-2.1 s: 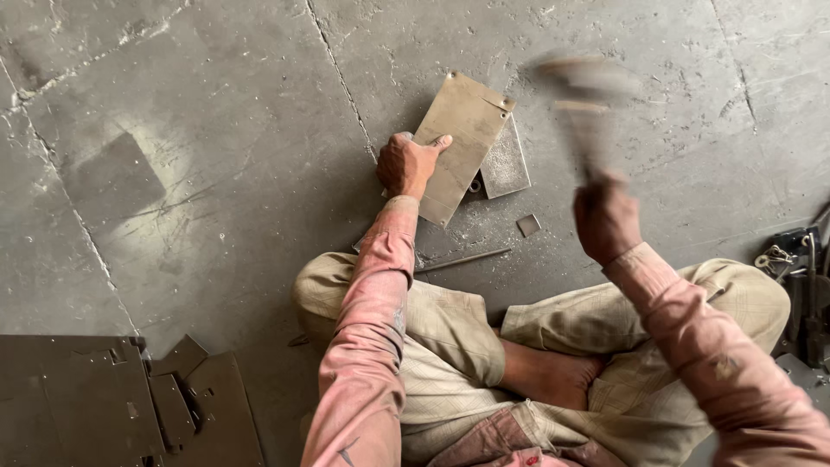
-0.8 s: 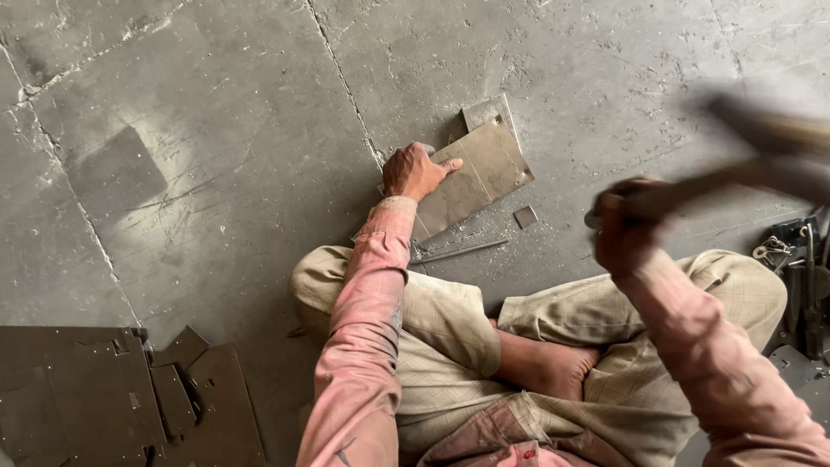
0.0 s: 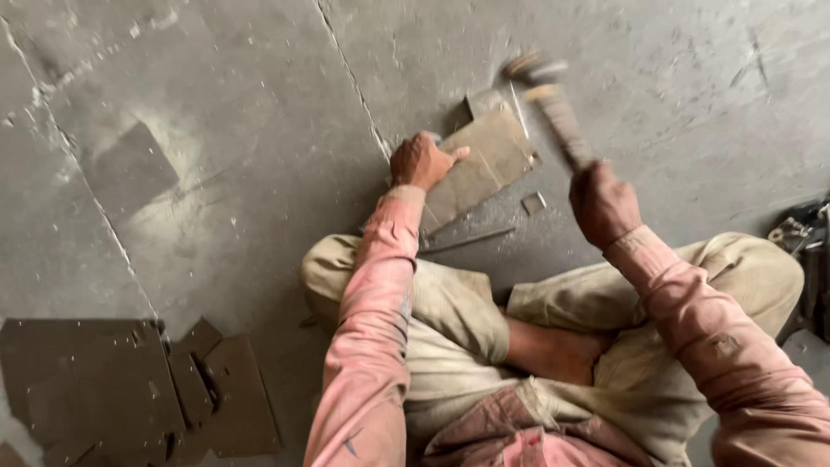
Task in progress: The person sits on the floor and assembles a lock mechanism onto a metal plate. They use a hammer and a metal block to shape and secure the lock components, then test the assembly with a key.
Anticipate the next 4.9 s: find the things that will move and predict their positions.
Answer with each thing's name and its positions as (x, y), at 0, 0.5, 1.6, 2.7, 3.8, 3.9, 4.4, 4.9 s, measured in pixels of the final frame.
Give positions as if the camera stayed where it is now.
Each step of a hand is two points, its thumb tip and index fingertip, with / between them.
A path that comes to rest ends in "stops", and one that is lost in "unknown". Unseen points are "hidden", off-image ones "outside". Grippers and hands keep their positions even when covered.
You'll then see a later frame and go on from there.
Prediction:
rectangular metal plate: (475, 169) (431, 112) (441, 101) (437, 97) (434, 99) (434, 94) (442, 87) (470, 89)
ball-peen hammer: (565, 132) (610, 143) (596, 139) (621, 153) (574, 145) (564, 153) (591, 150) (602, 346)
left hand: (467, 155)/(434, 146) (456, 137)/(446, 129) (473, 118)/(445, 126) (469, 120)/(448, 131) (467, 113)/(442, 125) (470, 118)/(447, 130) (478, 104)/(450, 122) (471, 117)/(471, 121)
right hand: (573, 185)/(592, 175) (599, 207)/(619, 200) (592, 212)/(609, 198) (582, 198)/(602, 185) (570, 193)/(589, 190) (570, 192)/(588, 190) (584, 189)/(602, 185) (586, 328)/(585, 327)

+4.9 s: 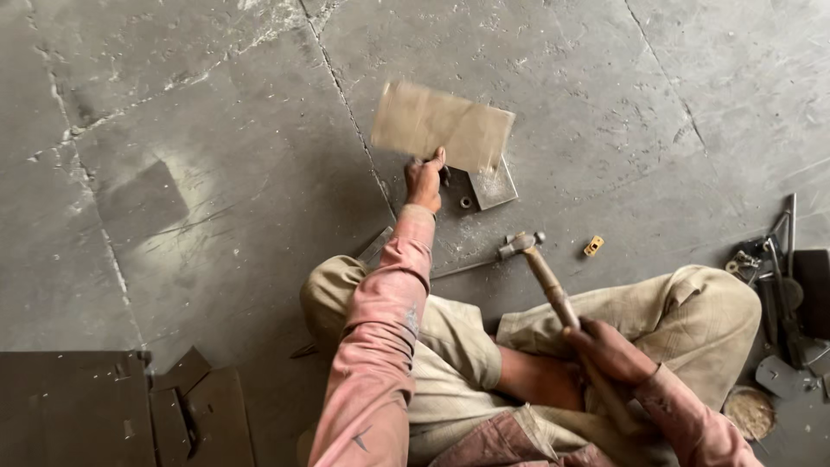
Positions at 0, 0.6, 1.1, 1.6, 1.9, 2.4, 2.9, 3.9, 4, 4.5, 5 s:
rectangular metal plate: (441, 127) (490, 214) (499, 198) (363, 146) (396, 126) (465, 161) (454, 164) (467, 172) stops
flat steel anvil block: (493, 182) (493, 182) (493, 182) (470, 160) (460, 185) hidden hidden hidden hidden hidden hidden
small dark lock mechanism: (781, 376) (781, 376) (781, 376) (781, 376) (781, 376) (781, 376) (781, 376) (781, 376) (781, 376) (781, 376) (795, 337)
left hand: (443, 148)/(444, 152) (462, 217)/(466, 221) (492, 261)/(486, 215) (384, 199)/(366, 182) (402, 191)/(383, 171) (447, 209)/(443, 196) (445, 215)/(428, 201) (423, 213)/(408, 203) (416, 207)/(403, 200) (413, 194)/(408, 193) (629, 293)/(627, 268)
right hand: (564, 326)/(565, 328) (532, 253)/(521, 242) (537, 239)/(524, 230) (461, 210)/(486, 164) (442, 233)/(468, 187) (494, 212)/(494, 212) (493, 209)/(494, 207) (751, 236)/(748, 230) (797, 271)/(804, 262) (770, 345)/(783, 351) (817, 336)/outside

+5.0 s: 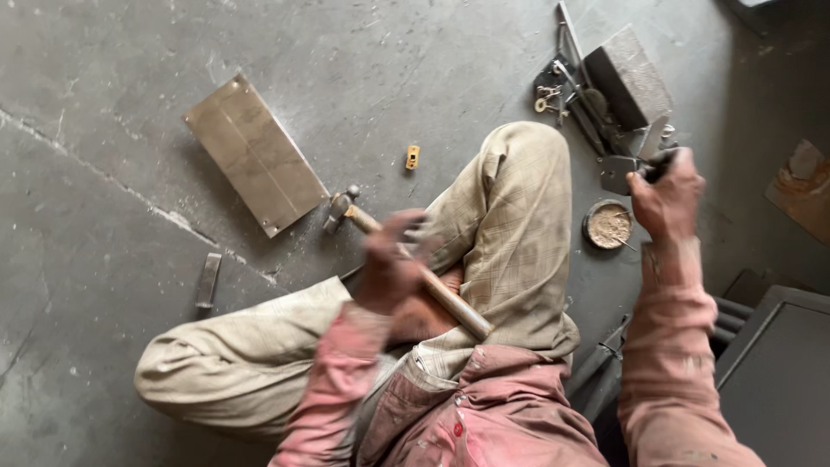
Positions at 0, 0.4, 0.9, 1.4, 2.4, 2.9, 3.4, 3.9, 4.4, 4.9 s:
small dark lock mechanism: (620, 174) (484, 235) (479, 237) (480, 239) (481, 241) (449, 227) (270, 192) (287, 196) stops
thin marking stick: (624, 243) (624, 243) (624, 243) (627, 242) (625, 239) (518, 217) (385, 191) (310, 194) stops
left hand: (445, 230)/(430, 208) (500, 256)/(487, 207) (489, 261)/(478, 215) (475, 257)/(478, 213) (474, 258)/(478, 216) (455, 248)/(439, 204) (290, 213)/(248, 182) (301, 218)/(264, 184) (291, 221)/(243, 186) (290, 219)/(251, 192)
right hand: (634, 166)/(653, 161) (676, 205)/(676, 208) (637, 244)/(634, 247) (636, 240)/(637, 243) (636, 238)/(634, 241) (651, 230)/(649, 218) (404, 180)/(399, 182) (312, 185)/(312, 188) stops

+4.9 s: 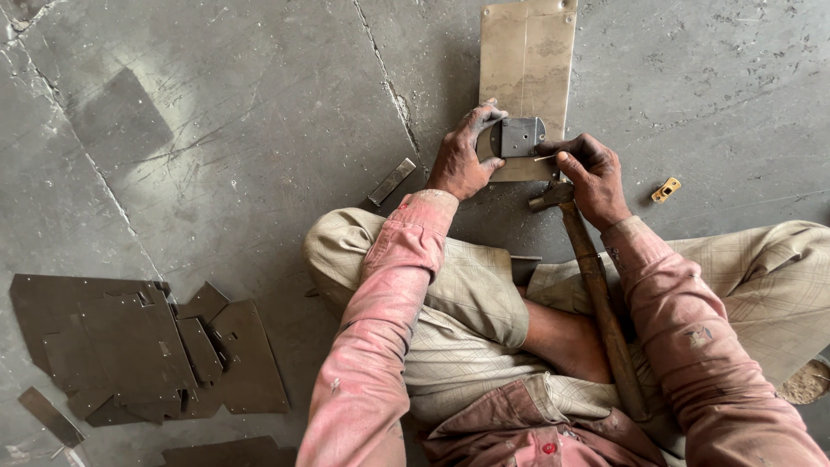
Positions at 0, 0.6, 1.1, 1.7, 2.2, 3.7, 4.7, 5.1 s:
thin marking stick: (545, 158) (544, 158) (543, 156) hidden hidden hidden (559, 133) (549, 124)
left hand: (506, 163)/(498, 114) (503, 164)/(505, 129) (509, 164)/(510, 139) (509, 163)/(513, 137) (510, 160)/(515, 133) (514, 160)/(518, 130) (521, 162)/(518, 132) (525, 164)/(518, 136)
right hand: (558, 152)/(553, 157) (557, 153)/(554, 157) (556, 151)/(553, 153) (540, 133)/(546, 133) (531, 139)/(534, 135) (536, 133)/(544, 136) (566, 126)/(571, 126) (551, 129)/(569, 135)

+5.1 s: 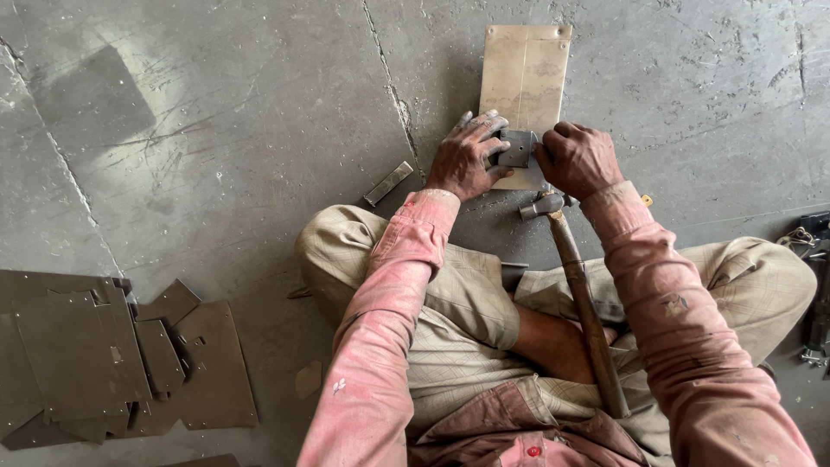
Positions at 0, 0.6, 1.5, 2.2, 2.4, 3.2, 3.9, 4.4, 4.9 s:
small dark lock mechanism: (515, 148) (514, 147) (496, 146) (512, 149) (517, 146) (396, 88) (412, 91) stops
thin marking stick: (534, 140) (540, 128) hidden hidden hidden hidden (772, 393) hidden hidden
left hand: (511, 176)/(506, 149) (510, 170)/(493, 124) (497, 155)/(496, 110) (508, 153)/(499, 110) (514, 167)/(505, 109) (387, 92)/(329, 77) (379, 107)/(361, 84) (388, 107)/(373, 96) (377, 127)/(373, 130)
right hand: (537, 145)/(552, 151) (544, 126)/(547, 127) (500, 145)/(505, 134) (533, 142)/(540, 137) (586, 175)/(592, 172) outside (788, 403)/(800, 407) (787, 358)/(806, 363) (726, 269)/(736, 268)

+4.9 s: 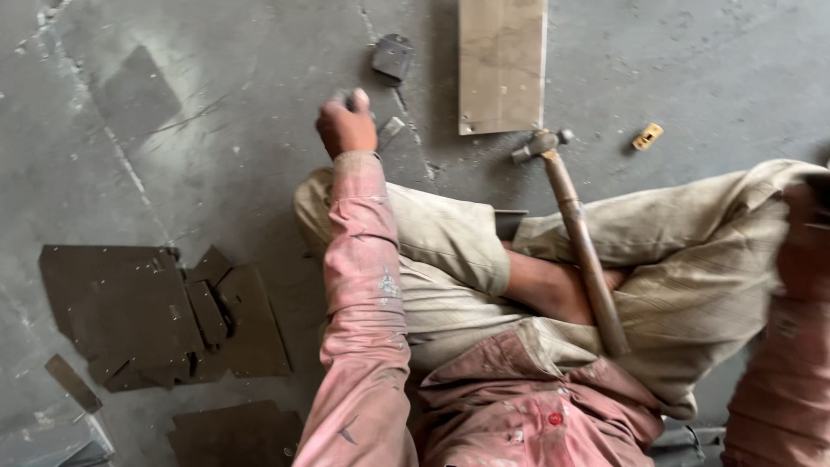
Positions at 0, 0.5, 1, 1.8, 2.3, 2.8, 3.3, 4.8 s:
rectangular metal plate: (502, 52) (502, 52) (502, 52) (502, 52) (502, 52) (502, 52) (502, 52) (488, 39)
left hand: (366, 99)/(364, 103) (419, 156)/(403, 143) (453, 215)/(457, 212) (421, 209)/(405, 182) (414, 201)/(406, 183) (462, 277)/(479, 246) (374, 121)/(359, 121) (449, 102)/(451, 103)
right hand: (744, 202)/(757, 200) (685, 142)/(690, 140) (644, 155)/(652, 154) (738, 249)/(750, 235) (807, 231)/outside (716, 173)/(734, 153) (626, 166)/(632, 156) (771, 168)/(753, 156)

